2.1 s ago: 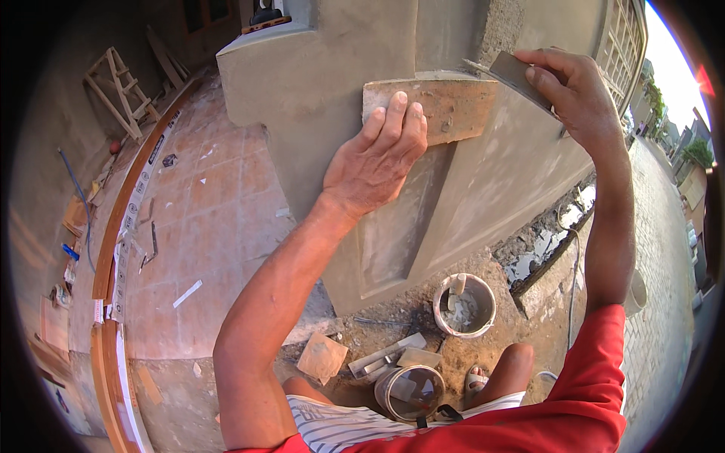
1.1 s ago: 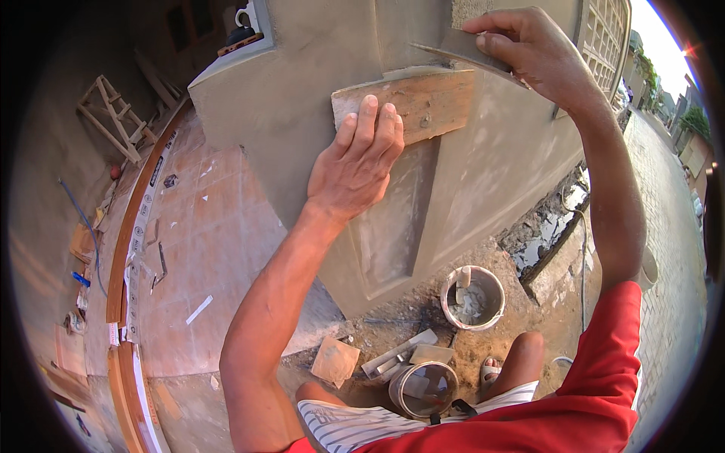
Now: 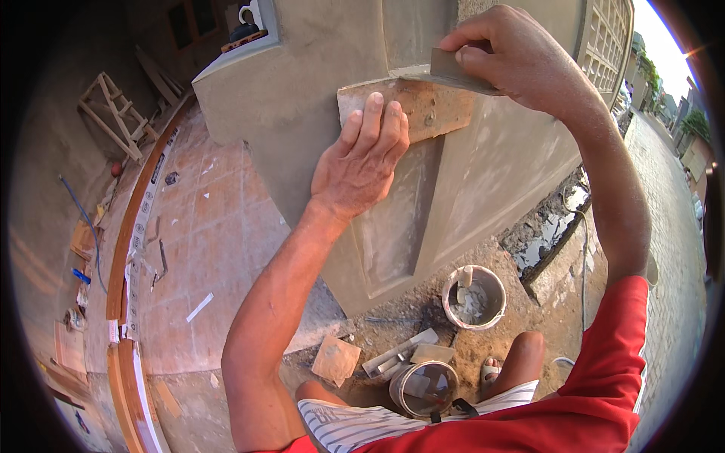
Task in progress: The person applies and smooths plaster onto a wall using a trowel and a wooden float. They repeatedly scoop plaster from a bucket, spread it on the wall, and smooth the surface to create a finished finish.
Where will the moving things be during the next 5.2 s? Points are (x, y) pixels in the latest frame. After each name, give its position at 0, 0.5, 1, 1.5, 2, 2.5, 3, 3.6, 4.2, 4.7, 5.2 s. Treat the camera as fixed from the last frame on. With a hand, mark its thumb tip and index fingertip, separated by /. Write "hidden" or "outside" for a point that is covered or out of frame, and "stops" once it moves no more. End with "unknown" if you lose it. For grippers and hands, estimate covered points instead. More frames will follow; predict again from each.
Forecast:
flat wooden board: (408, 110) (409, 103) (406, 108) (403, 103) (387, 112) (383, 116) (400, 106) (400, 105) (399, 105) (394, 105) (406, 108)
rectangular steel finishing trowel: (455, 71) (462, 53) (455, 67) (499, 57) (432, 69) (415, 78) (486, 62) (508, 112) (514, 104) (507, 158) (514, 95)
left hand: (375, 157)/(403, 118) (372, 156)/(402, 119) (373, 155)/(401, 118) (367, 156)/(391, 118) (361, 159)/(384, 120) (363, 161)/(388, 120) (367, 157)/(392, 118) (376, 159)/(392, 118) (377, 154)/(390, 115) (369, 155)/(383, 115) (379, 146)/(394, 114)
right hand: (468, 49)/(456, 51) (480, 35)/(466, 37) (476, 49)/(458, 52) (530, 52)/(526, 70) (459, 51)/(459, 57) (444, 60)/(455, 70) (519, 53)/(499, 57) (534, 100)/(520, 91) (541, 109)/(524, 93) (529, 161)/(515, 140) (544, 97)/(525, 78)

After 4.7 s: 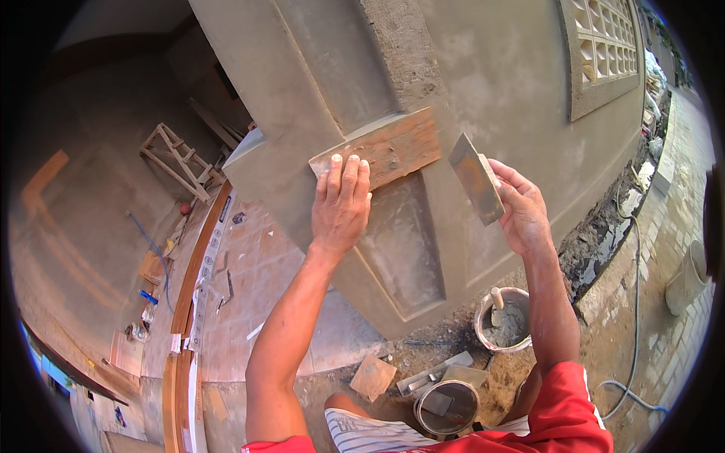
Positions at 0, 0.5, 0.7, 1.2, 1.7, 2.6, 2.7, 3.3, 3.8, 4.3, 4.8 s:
flat wooden board: (377, 153) (384, 155) (386, 154) (390, 187) (390, 195) (391, 202) (398, 199) (398, 190) stops
rectangular steel finishing trowel: (476, 179) (457, 121) (481, 132) (515, 167) (535, 163) (527, 112) (523, 106) (571, 112) (580, 107) (587, 113) (588, 117)
left hand: (366, 195)/(365, 164) (371, 188)/(375, 161) (374, 191)/(375, 162) (392, 238)/(375, 195) (421, 232)/(376, 200) (419, 206)/(378, 210) (417, 196)/(384, 210) (398, 189)/(384, 204) (396, 192)/(396, 224) (396, 192)/(399, 224) (399, 189)/(396, 213)
right hand: (494, 177)/(486, 160) (479, 114)/(468, 101) (504, 130)/(493, 114) (531, 163)/(515, 158) (552, 151)/(529, 155) (554, 93)/(529, 115) (553, 86)/(529, 109) (595, 91)/(573, 117) (600, 91)/(580, 109) (605, 104)/(589, 114) (607, 108)/(589, 120)

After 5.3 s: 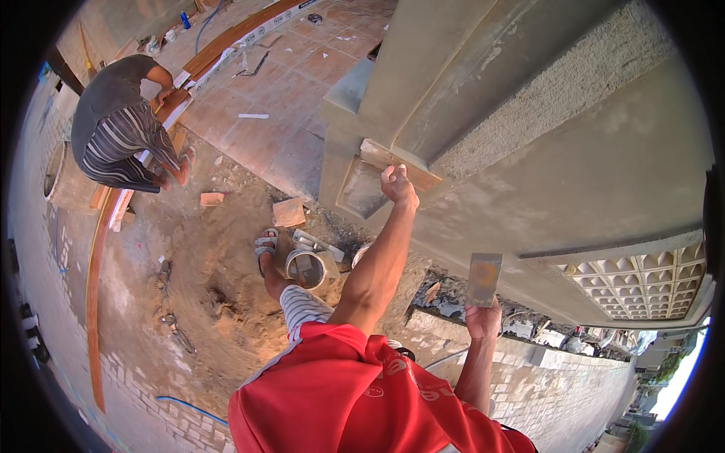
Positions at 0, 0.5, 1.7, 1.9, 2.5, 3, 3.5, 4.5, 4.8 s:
left hand: (402, 165)/(391, 165) (402, 165)/(386, 171) (396, 163)/(383, 166) (401, 162)/(388, 166) (409, 162)/(395, 166) (406, 164)/(391, 170) (404, 165)/(379, 179) stops
right hand: (491, 291)/(484, 281) (489, 291)/(481, 277) (488, 282)/(471, 289) (483, 279)/(478, 270) (492, 294)/(490, 285) (487, 296)/(483, 288) (484, 297)/(480, 287) stops

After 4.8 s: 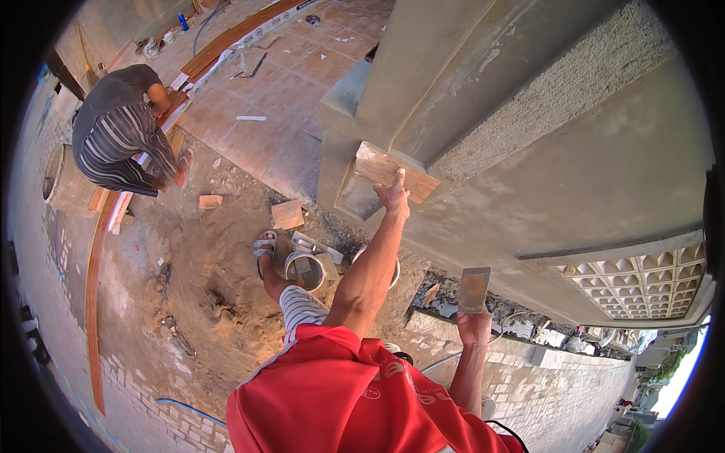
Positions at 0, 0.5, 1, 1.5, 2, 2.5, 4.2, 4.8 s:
flat wooden board: (397, 172) (396, 172) (398, 173) (404, 189) (397, 226) (388, 251) (420, 244) (333, 265)
rectangular steel finishing trowel: (473, 290) (473, 290) (473, 289) (474, 291) (469, 289) (451, 296) (439, 285) (427, 306)
left hand: (402, 168)/(378, 181) (403, 168)/(378, 181) (403, 169)/(379, 182) (404, 186)/(389, 191) (376, 218)/(395, 220) (380, 230)/(410, 240) (398, 244)/(396, 244) (320, 267)/(319, 266)
right hand: (481, 301)/(476, 292) (480, 299)/(475, 291) (481, 300)/(476, 292) (479, 302)/(476, 293) (476, 302)/(470, 290) (463, 304)/(455, 291) (459, 290)/(445, 283) (438, 313)/(432, 306)

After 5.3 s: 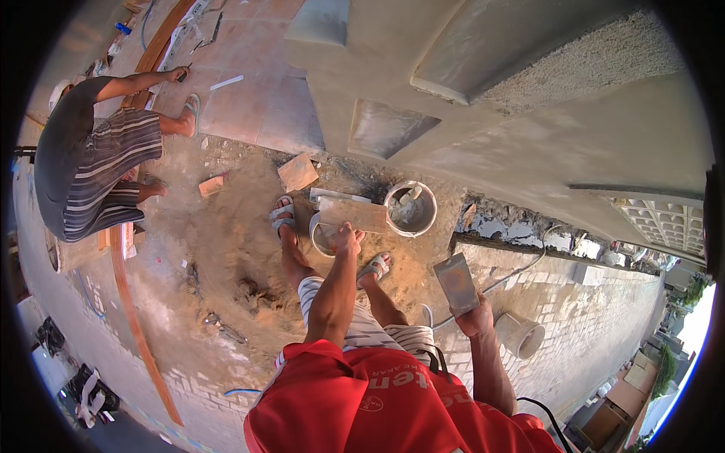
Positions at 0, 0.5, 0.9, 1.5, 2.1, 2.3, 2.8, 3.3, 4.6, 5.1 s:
flat wooden board: (353, 215) (353, 186) stops
rectangular steel finishing trowel: (457, 283) (445, 280) (439, 248) (430, 198) (437, 140) (438, 138) (435, 138) (422, 160) (434, 281) (415, 277)
left hand: (346, 220)/(343, 221) (360, 223)/(357, 223) (326, 221)/(323, 217) (259, 78)/(260, 65) (198, 173)/(206, 161) (185, 185)/(191, 175) (182, 181)/(188, 170) (184, 182)/(191, 170) (256, 219)/(264, 209) (328, 221)/(336, 214)
right hand: (472, 287)/(461, 281) (459, 284)/(448, 275) (454, 258)/(442, 248) (445, 211)/(438, 193) (441, 152)/(450, 140) (441, 148)/(451, 139) (439, 150)/(449, 140) (433, 173)/(435, 157) (439, 299)/(441, 281) (415, 292)/(418, 281)

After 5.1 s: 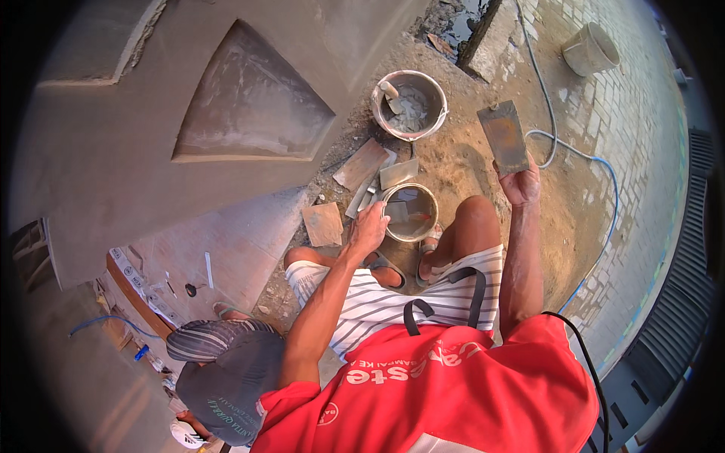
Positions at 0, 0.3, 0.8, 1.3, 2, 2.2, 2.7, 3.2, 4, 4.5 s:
rectangular steel finishing trowel: (504, 138) (479, 120) (468, 128) (465, 147) (453, 140) (452, 143) (449, 145) (450, 150) (444, 162) (444, 160)
small grey rectangular smoothing piece: (397, 212) (397, 212) (397, 212) (398, 213) (401, 214) (403, 219) (405, 219) (409, 220) (406, 214) (409, 206)
left hand: (387, 219)/(383, 205) (413, 208)/(412, 195) (397, 185)/(392, 176) (403, 216)/(411, 202) (399, 228)/(399, 202) (395, 230)/(398, 206) (400, 229)/(401, 209) (399, 227)/(393, 202) (394, 223)/(392, 204) (407, 211)/(403, 187)
right hand: (524, 148)/(511, 137) (493, 123)/(483, 112) (480, 129)/(471, 120) (479, 145)/(468, 137) (466, 138)/(457, 133) (464, 140)/(455, 136) (463, 144)/(452, 138) (463, 150)/(453, 144) (458, 159)/(446, 154) (457, 159)/(446, 153)

